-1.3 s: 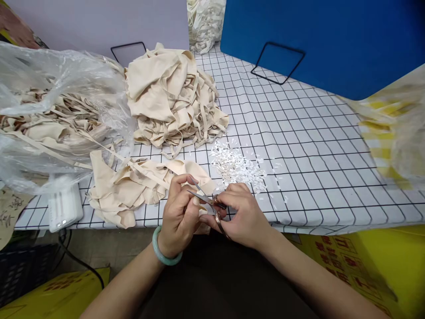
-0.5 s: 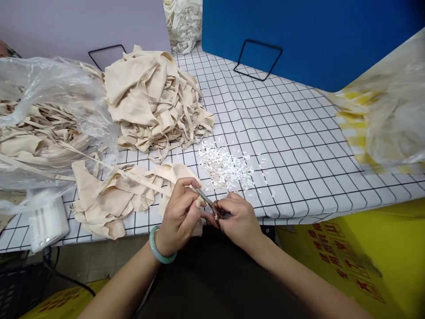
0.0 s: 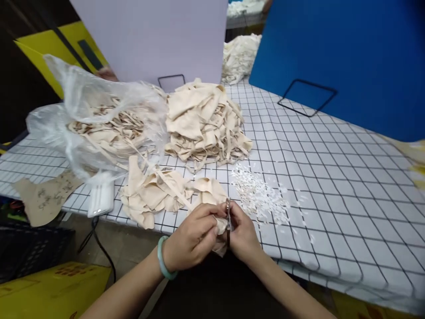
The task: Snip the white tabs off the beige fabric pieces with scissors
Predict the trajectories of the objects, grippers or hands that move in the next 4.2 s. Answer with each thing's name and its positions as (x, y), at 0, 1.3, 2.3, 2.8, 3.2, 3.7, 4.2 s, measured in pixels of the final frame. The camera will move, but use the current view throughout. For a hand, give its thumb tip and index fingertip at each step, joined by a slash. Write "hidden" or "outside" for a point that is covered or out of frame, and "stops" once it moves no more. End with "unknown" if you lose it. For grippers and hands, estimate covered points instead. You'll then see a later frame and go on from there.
copper-handled scissors: (228, 220) (251, 212) (165, 151) (304, 238) (274, 242) (277, 232) (229, 186)
beige fabric piece with straps: (211, 199) (218, 222) (203, 230) (210, 218) stops
left hand: (215, 227)/(221, 235) (152, 168)/(150, 170) (157, 165)/(155, 169) (198, 199)/(205, 184) (180, 199)/(191, 196) (187, 178)/(191, 177) (187, 179)/(186, 181)
right hand: (213, 224)/(222, 215) (229, 221)/(238, 216) (162, 158)/(166, 159) (247, 235)/(251, 239) (245, 243)/(253, 249) (246, 229)/(248, 228) (211, 185)/(216, 186)

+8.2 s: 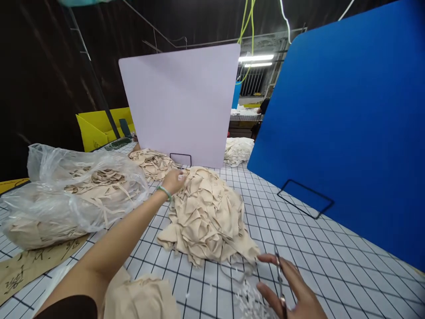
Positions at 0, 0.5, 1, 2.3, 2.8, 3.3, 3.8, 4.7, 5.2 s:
copper-handled scissors: hidden hidden hidden (271, 290) outside outside outside outside outside
beige fabric piece with straps: (150, 300) (150, 300) (150, 300) (150, 300) (150, 300) (155, 312) (160, 305) outside outside
handful of beige fabric pieces: (194, 184) (191, 185) (162, 168) stops
left hand: (189, 180)/(186, 172) (194, 169)/(192, 166) (177, 177)/(175, 172) (208, 213)/(212, 205) (139, 264)/(153, 253) (153, 287)/(156, 288) outside outside outside

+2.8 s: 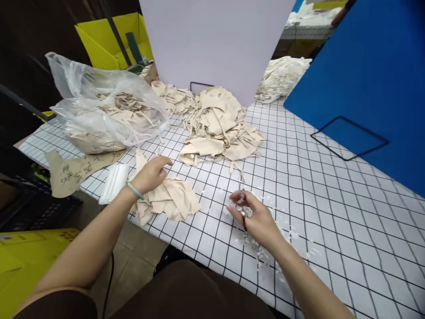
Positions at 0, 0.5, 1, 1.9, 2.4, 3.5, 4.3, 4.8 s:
copper-handled scissors: (242, 204) (198, 195) (190, 203) (225, 209) (216, 219) (240, 248) (241, 250) (269, 257)
beige fabric piece with straps: (177, 198) (175, 198) (178, 196) (192, 201) (201, 202) (199, 208) (201, 209) (203, 210)
left hand: (164, 167)/(175, 163) (177, 179)/(179, 181) (160, 207)/(159, 210) (208, 222)/(210, 227) (201, 218)/(211, 230) (230, 234)/(231, 253) (235, 241)/(241, 258) (248, 244)/(251, 260)
right hand: (228, 205)/(232, 198) (180, 202)/(190, 191) (180, 209)/(186, 202) (205, 214)/(210, 211) (196, 221)/(202, 219) (220, 260)/(241, 267) (224, 260)/(246, 271) (251, 251)/(265, 272)

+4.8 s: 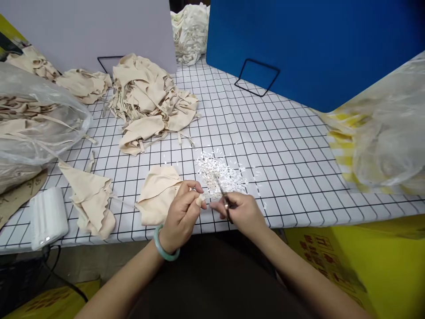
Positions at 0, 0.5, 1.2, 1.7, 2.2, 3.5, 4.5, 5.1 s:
copper-handled scissors: (224, 198) (221, 195) (170, 192) (182, 182) (175, 205) (191, 211) (202, 196) hidden
beige fabric piece with straps: (160, 192) (166, 204) (147, 199) (154, 196) (153, 195) (161, 193) (157, 197) (123, 102)
left hand: (200, 199)/(207, 210) (127, 216)/(138, 209) (151, 233)/(155, 228) (150, 210)/(164, 218) (146, 199)/(162, 209) (171, 212)/(182, 225) (151, 205)/(142, 186) (128, 111)/(124, 99)
right hand: (209, 203)/(226, 212) (201, 198)/(212, 193) (153, 206)/(156, 199) (162, 195)/(164, 191) (154, 221)/(164, 213) (175, 228)/(203, 225) (192, 202)/(199, 195) unknown

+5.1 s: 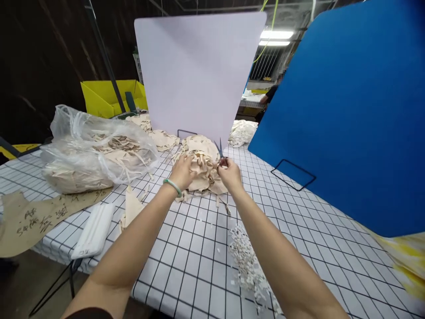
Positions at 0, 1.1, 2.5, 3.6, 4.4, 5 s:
copper-handled scissors: hidden (218, 241) (226, 219) (217, 223) (236, 279) (237, 280)
triangular beige fabric piece: (131, 208) (180, 233) (199, 253) (206, 256) (196, 245) (200, 245)
left hand: (202, 173)/(202, 165) (189, 232)/(188, 233) (195, 256)/(192, 254) (206, 254)/(212, 271) (222, 258)/(227, 282) (226, 262)/(232, 287)

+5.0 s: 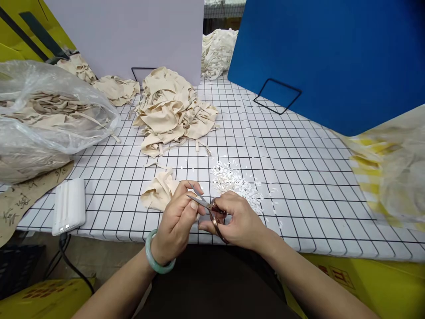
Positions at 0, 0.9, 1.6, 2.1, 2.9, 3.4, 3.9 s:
copper-handled scissors: (211, 208) (258, 199) (197, 183) (181, 185) (206, 214) (207, 214) (233, 216)
triangular beige fabric piece: (163, 191) (173, 194) (186, 214) (173, 221) (179, 221) (180, 217) (185, 211)
left hand: (195, 198)/(204, 216) (204, 209)/(203, 220) (177, 185)/(174, 192) (160, 190)/(171, 203) (185, 208)/(195, 217) (188, 211)/(202, 220) (223, 208)/(230, 221)
right hand: (196, 225)/(222, 224) (239, 206)/(252, 206) (183, 192)/(188, 189) (163, 201)/(171, 200) (192, 233)/(219, 230) (191, 232)/(218, 232) (219, 223)/(245, 234)

